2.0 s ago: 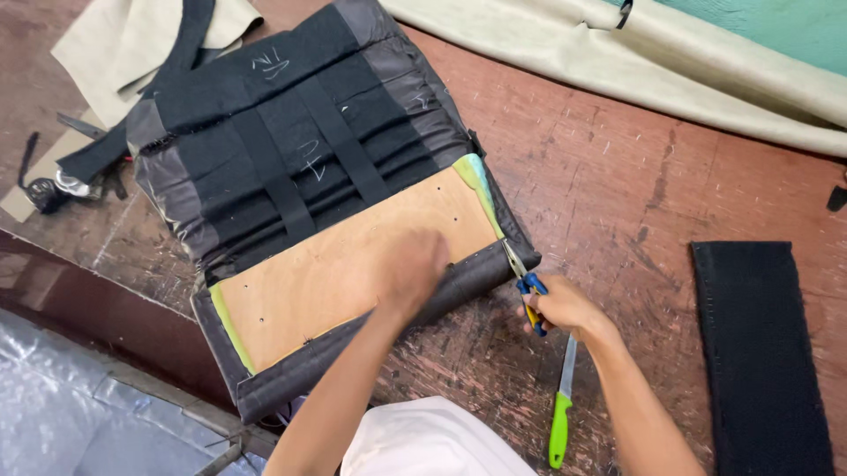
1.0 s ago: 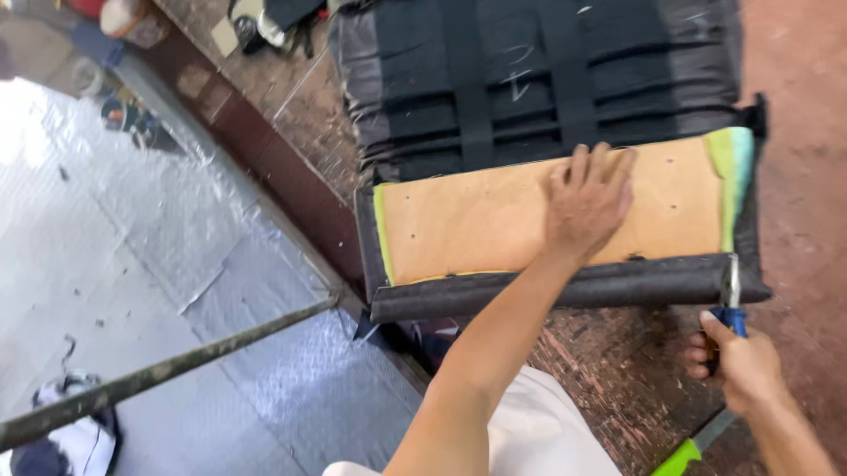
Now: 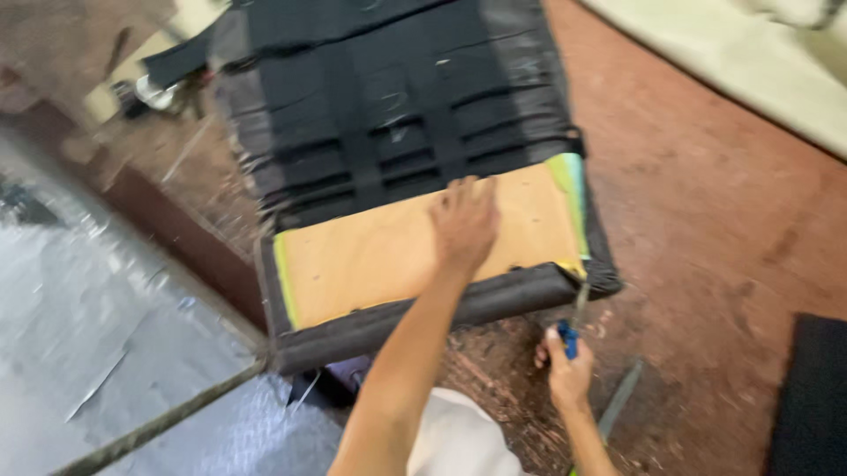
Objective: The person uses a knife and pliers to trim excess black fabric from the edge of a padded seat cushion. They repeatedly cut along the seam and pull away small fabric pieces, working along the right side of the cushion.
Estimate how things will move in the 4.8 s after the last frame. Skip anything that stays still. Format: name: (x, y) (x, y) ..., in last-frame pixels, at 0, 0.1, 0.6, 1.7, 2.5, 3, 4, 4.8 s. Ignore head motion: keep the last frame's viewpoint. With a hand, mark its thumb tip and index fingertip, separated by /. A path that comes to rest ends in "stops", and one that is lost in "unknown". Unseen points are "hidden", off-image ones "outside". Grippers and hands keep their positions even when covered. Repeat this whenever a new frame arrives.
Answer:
blue and yellow needle-nose pliers: (572, 329) (568, 332) (563, 345) (589, 406) (556, 325) (565, 325) (547, 325) (541, 335)
black padded seat cushion with plywood panel: (410, 175) (400, 174) (394, 178) (388, 179) (398, 179) (399, 185) (397, 178) (404, 178)
right hand: (552, 333)/(550, 337) (547, 338)/(546, 341) (538, 359)/(533, 364) (567, 423)/(564, 404) (549, 337)/(543, 327) (556, 333)/(562, 325) (537, 336)/(534, 329) (526, 337)/(527, 327)

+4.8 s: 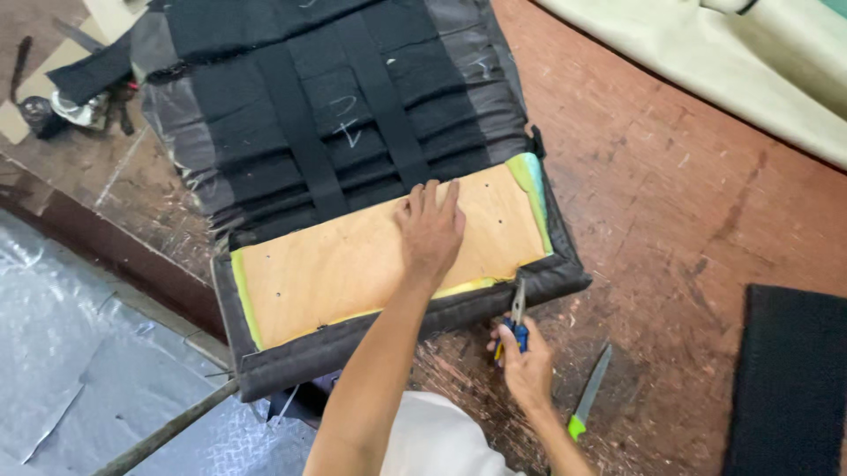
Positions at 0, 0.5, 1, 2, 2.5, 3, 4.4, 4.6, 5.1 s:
blue and yellow needle-nose pliers: (516, 327) (560, 364) (528, 315) (540, 386) (567, 382) (526, 298) (559, 368) (553, 305) (546, 289)
left hand: (458, 210)/(454, 182) (457, 209)/(454, 181) (456, 210)/(452, 181) (483, 242)/(479, 225) (504, 324)/(518, 306) (497, 320)/(509, 294) (456, 180)/(451, 164) stops
right hand: (502, 330)/(502, 320) (547, 378)/(543, 366) (520, 322)/(514, 314) (530, 394)/(532, 375) (554, 393)/(554, 368) (516, 306)/(512, 307) (547, 379)/(543, 376) (546, 318)/(542, 316) (533, 292)/(535, 296)

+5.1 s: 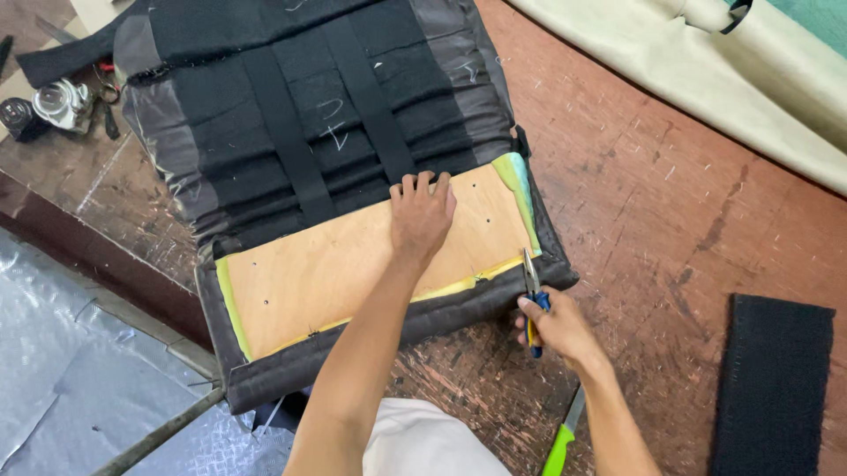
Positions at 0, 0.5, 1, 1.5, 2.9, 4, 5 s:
blue and yellow needle-nose pliers: (535, 297) (558, 339) (545, 435) (540, 354) (535, 363) (549, 355) (547, 354)
black padded seat cushion with plywood panel: (347, 189) (345, 186) (338, 189) (349, 183) (339, 187) (359, 175) (357, 177)
left hand: (451, 192)/(445, 174) (463, 202)/(457, 187) (502, 325)/(517, 295) (496, 316)/(522, 289) (495, 296)/(495, 278) (492, 280)/(491, 268) (486, 299)/(477, 278)
right hand: (521, 301)/(524, 305) (542, 327)/(552, 319) (532, 427)/(535, 413) (521, 359)/(533, 349) (520, 363)/(521, 353) (532, 352)/(533, 342) (532, 350)/(532, 341)

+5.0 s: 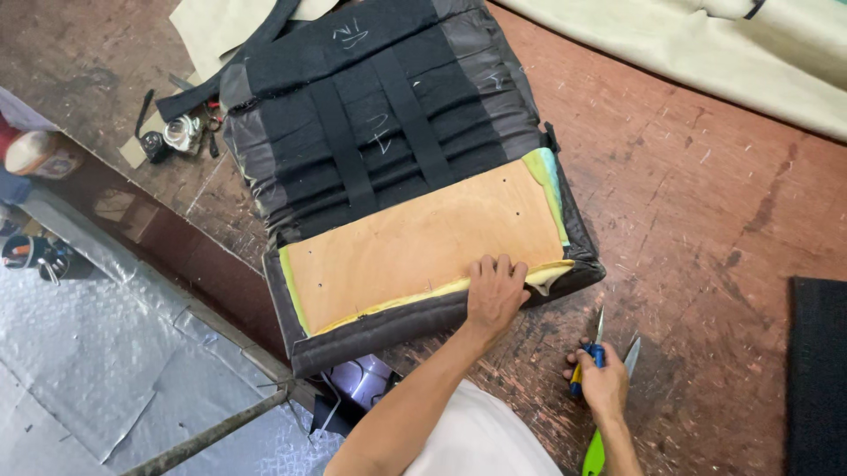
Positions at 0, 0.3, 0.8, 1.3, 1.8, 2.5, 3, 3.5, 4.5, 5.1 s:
blue and yellow needle-nose pliers: (594, 352) (593, 354) (592, 353) (590, 355) (594, 355) (560, 355) stops
black padded seat cushion with plywood panel: (401, 181) (397, 182) (395, 182) (393, 183) (399, 185) (414, 192) (408, 188) (408, 194) (371, 204) (370, 205)
left hand: (527, 294)/(516, 273) (527, 298)/(512, 276) (526, 298)/(503, 275) (517, 305)/(501, 273) (509, 387)/(524, 354) (489, 406)/(520, 371) (513, 351)/(522, 342) (548, 317)/(556, 315) (522, 367)/(503, 362) (502, 376)/(495, 373)
right hand: (580, 351)/(580, 342) (578, 352)/(578, 343) (578, 352)/(578, 343) (576, 353)/(577, 343) (580, 362)/(602, 351) (625, 294)/(634, 277) (626, 273)/(641, 270) (634, 281)/(634, 289) (502, 406)/(514, 382) (550, 401)/(586, 394)

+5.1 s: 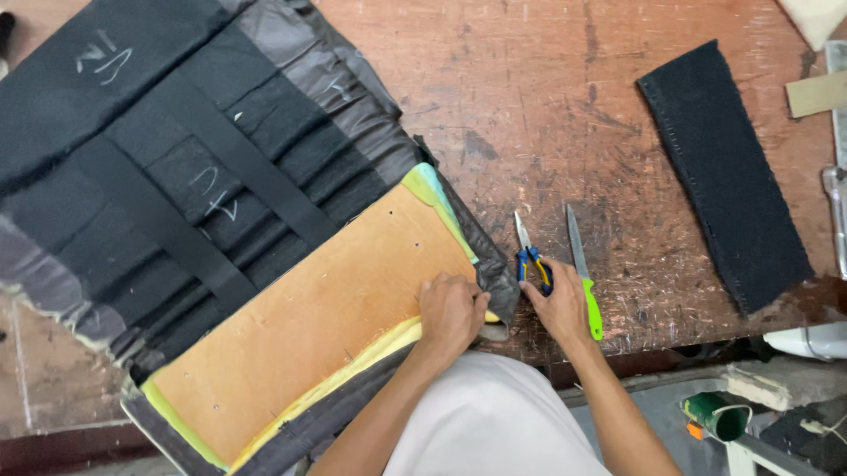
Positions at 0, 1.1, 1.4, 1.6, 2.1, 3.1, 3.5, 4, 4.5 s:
green-handled knife: (582, 271) (559, 332) (571, 329) (570, 331) (567, 348) (579, 354) (563, 379) (598, 336) (589, 275)
black padded seat cushion with plywood panel: (258, 245) (258, 257) (258, 253) (260, 254) (264, 266) (255, 260) (240, 248) (228, 247) (242, 254)
left hand: (486, 298)/(479, 299) (492, 305)/(483, 310) (497, 303)/(489, 306) (497, 305)/(489, 307) (502, 312)/(493, 313) (488, 319)/(482, 319) (467, 296)/(452, 303) (436, 294)/(421, 305) (432, 317)/(414, 307)
right hand: (525, 284)/(545, 258) (588, 368)/(583, 322) (596, 366)/(583, 307) (605, 373)/(589, 314) (601, 398)/(592, 334) (587, 404)/(602, 357) (557, 426)/(576, 385) (590, 373)/(601, 331) (582, 317)/(592, 279)

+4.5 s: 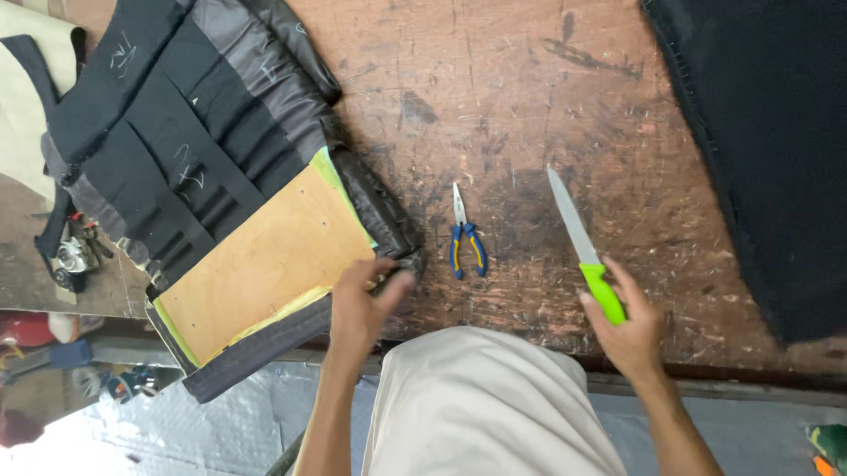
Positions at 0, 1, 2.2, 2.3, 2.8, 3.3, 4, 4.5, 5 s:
green-handled knife: (586, 254) (526, 272) (525, 302) (535, 307) (548, 299) (541, 295) (552, 305) (568, 300) (550, 293)
black padded seat cushion with plywood panel: (222, 212) (231, 210) (267, 210) (269, 216) (280, 221) (274, 217) (278, 219) (286, 232) (269, 216)
left hand: (402, 278)/(389, 266) (413, 274)/(391, 274) (472, 264)/(401, 217) (476, 267)/(406, 220) (487, 274)/(420, 227) (479, 268)/(404, 228) (471, 284)/(412, 229) (481, 290)/(426, 239) (458, 279)/(400, 233)
right hand: (585, 300)/(608, 259) (553, 305)/(551, 263) (551, 353)/(540, 293) (559, 359)/(548, 297) (557, 330)/(549, 286) (571, 328)/(561, 284) (575, 353)/(572, 296) (580, 337)/(573, 293) (582, 328)/(564, 276)

